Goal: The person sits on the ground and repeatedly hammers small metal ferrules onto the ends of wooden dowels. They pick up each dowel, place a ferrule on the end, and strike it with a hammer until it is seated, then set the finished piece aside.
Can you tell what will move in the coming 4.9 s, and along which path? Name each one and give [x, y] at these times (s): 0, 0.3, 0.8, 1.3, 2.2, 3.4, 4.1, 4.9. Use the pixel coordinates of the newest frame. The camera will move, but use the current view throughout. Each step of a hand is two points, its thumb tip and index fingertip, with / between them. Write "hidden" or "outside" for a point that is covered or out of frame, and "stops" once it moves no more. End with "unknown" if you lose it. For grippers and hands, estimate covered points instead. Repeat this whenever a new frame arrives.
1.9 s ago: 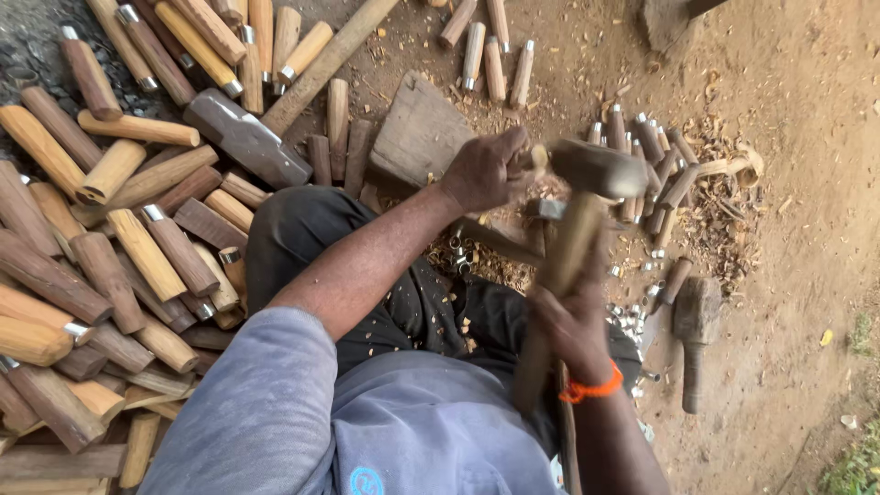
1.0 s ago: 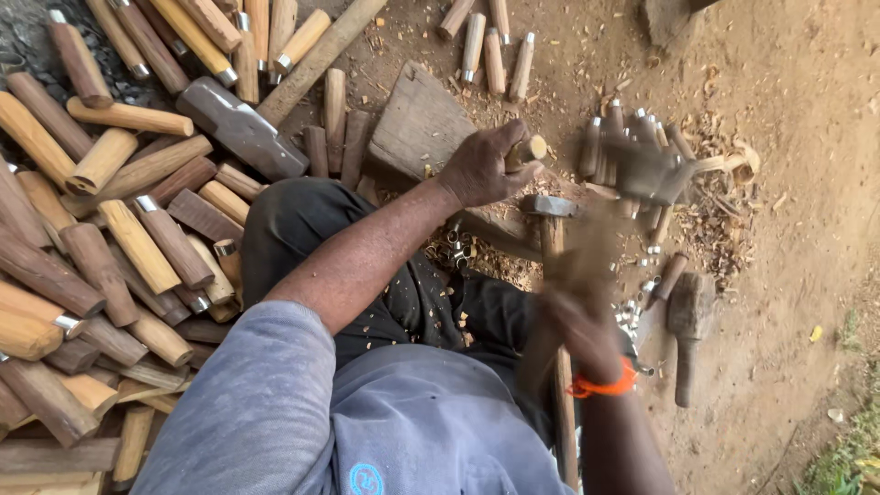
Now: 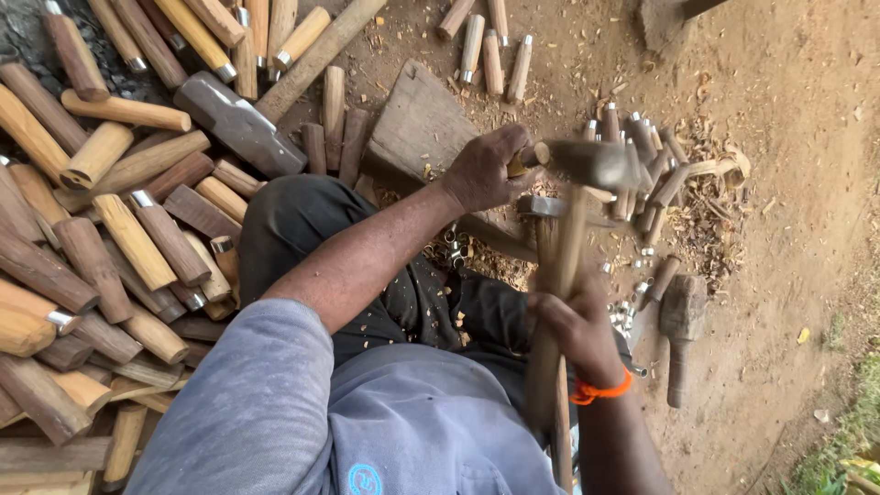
blunt steel hammer with wooden handle: [569, 247] [780, 334] [598, 264] [502, 338] [484, 338] stops
adze with tapered blade and wooden handle: [546, 245] [546, 245] [546, 245] [546, 245] [546, 245] [570, 257] [610, 250] [599, 251]
light wooden dowel with metal tip: [528, 159] [530, 167] [534, 174] [531, 150] [533, 137] [502, 120] [504, 151] [506, 156]
left hand: [541, 172]/[523, 157] [544, 178]/[524, 164] [537, 182]/[526, 166] [534, 174]/[531, 134] [549, 166]/[536, 133] [515, 80]/[528, 101] [532, 120]/[527, 128] [538, 122]/[534, 119]
right hand: [578, 303]/[607, 264] [638, 326]/[679, 301] [564, 323]/[574, 287] [495, 360]/[505, 298] [680, 432]/[711, 456] [551, 289]/[590, 231] [560, 278]/[612, 214] [562, 284]/[610, 216]

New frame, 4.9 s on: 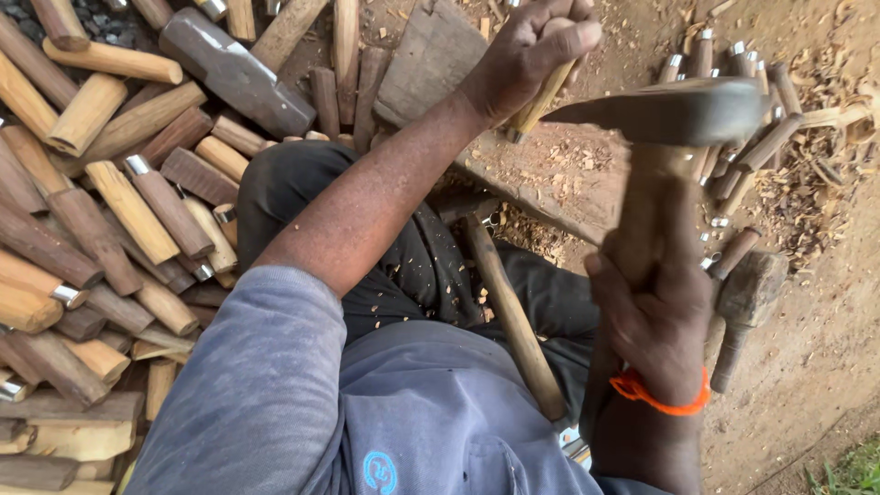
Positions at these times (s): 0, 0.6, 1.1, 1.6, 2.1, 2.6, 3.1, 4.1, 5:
adze with tapered blade and wooden handle: [652, 227] [608, 214] [601, 209] [634, 215] [643, 216] [597, 213] [610, 214] [648, 218] [609, 209]
light wooden dowel with metal tip: [543, 89] [546, 72] [553, 70] [549, 86] [547, 90] [550, 84] [553, 82] [558, 89] [560, 78]
left hand: [590, 41]/[585, 38] [596, 50]/[582, 46] [600, 43]/[591, 41] [599, 51]/[585, 45] [586, 44]/[586, 47] [597, 53]/[588, 46] stops
right hand: [597, 258]/[672, 176] [574, 242]/[634, 162] [582, 251]/[640, 170] [572, 250]/[646, 174] [581, 251]/[657, 173] [576, 250]/[642, 170] [576, 259]/[636, 180] [587, 251]/[663, 172] [584, 250]/[654, 168]

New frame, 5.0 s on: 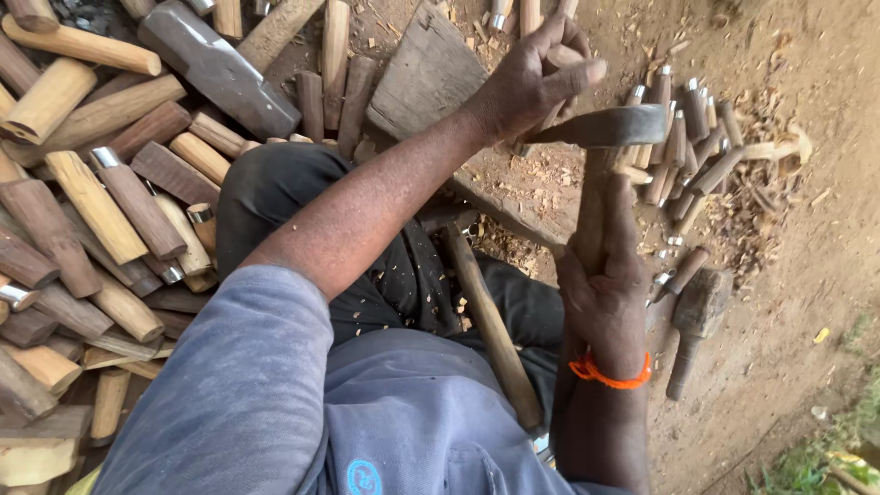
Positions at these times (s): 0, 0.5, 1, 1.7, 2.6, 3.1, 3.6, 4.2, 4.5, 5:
adze with tapered blade and wooden handle: [597, 220] [630, 224] [635, 234] [641, 236] [589, 223] [614, 223] [634, 231] [594, 224] [608, 227] [596, 223]
left hand: [597, 73]/[584, 59] [601, 74]/[589, 65] [595, 65]/[586, 59] [603, 78]/[586, 61] [606, 69]/[590, 59] [609, 75]/[590, 50] [610, 84]/[587, 44] [606, 82]/[583, 59] [599, 74]/[578, 54] [603, 97]/[576, 51]
right hand: [574, 258]/[644, 183] [574, 249]/[645, 189] [572, 256]/[638, 188] [580, 259]/[655, 194] [575, 255]/[640, 185] [581, 258]/[656, 190] [576, 256]/[651, 186] [577, 255]/[652, 185] [573, 255]/[640, 184] [563, 251]/[624, 180]

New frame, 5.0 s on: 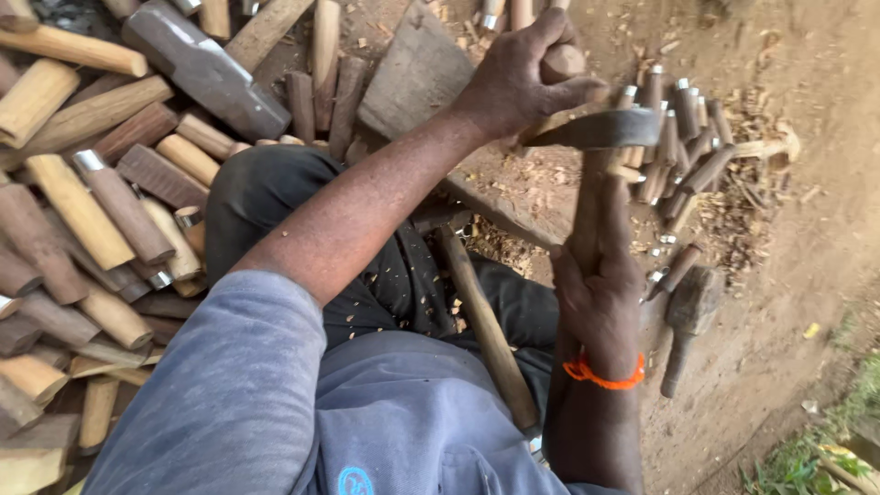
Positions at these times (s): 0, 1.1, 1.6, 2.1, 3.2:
adze with tapered blade and wooden handle: [591, 223] [622, 262] [651, 278] [787, 271] [566, 255]
light wooden dowel with metal tip: [553, 91] [529, 288] [527, 117] [522, 126] hidden
left hand: [599, 96]/[571, 50] [516, 288]/[507, 262] [534, 154]/[543, 110] [520, 159]/[529, 114] outside
right hand: [558, 251]/[620, 180] [591, 273]/[659, 228] [614, 290]/[676, 238] [689, 268]/[779, 236] [551, 285]/[584, 228]

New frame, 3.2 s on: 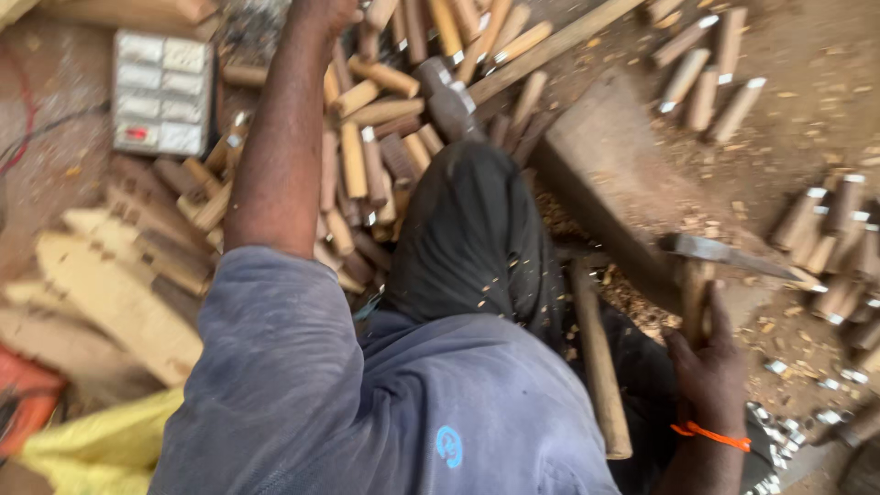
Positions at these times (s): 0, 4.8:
adze with tapered blade and wooden handle: [696, 305] [702, 344]
plain light wooden dowel: [355, 98] [647, 165]
left hand: [381, 20]/[364, 17] [678, 130]/[691, 140]
right hand: [671, 332]/[723, 283] [570, 283]/[590, 289]

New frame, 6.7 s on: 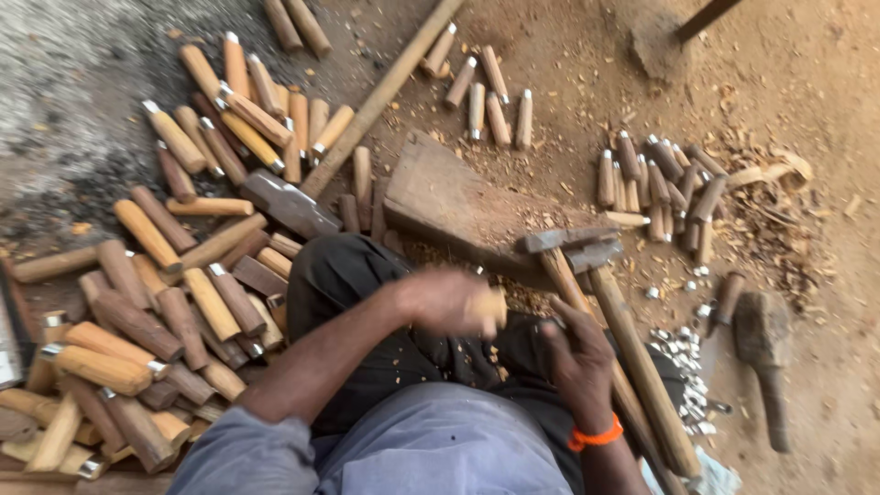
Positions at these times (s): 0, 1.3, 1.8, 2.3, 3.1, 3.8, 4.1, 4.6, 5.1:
adze with tapered blade and wooden handle: [580, 311] [580, 311] [580, 311] [580, 311] [580, 311] [580, 311] [580, 311] [585, 300] [589, 292]
plain light wooden dowel: [485, 308] [465, 153] [466, 157] [468, 156] [458, 148] [446, 142] [441, 143] [437, 144] [416, 167]
small metal ferrule ring: hidden [488, 202] [486, 203] [489, 204] [478, 193] [506, 207] stops
left hand: [488, 323]/[474, 291] [456, 106]/[486, 107] [456, 109]/[485, 110] [461, 110]/[486, 109] [452, 107]/[467, 106] [428, 98]/[453, 96] [428, 102]/[449, 97] [425, 103]/[440, 99] [409, 108]/[408, 117]
right hand: [541, 318]/[549, 294] [500, 203]/[499, 187] [499, 204]/[499, 189] [497, 204]/[498, 189] [486, 195]/[491, 180] [512, 218]/[516, 193] [584, 259]/[601, 234] [592, 320]/[607, 291] [583, 320]/[595, 254]

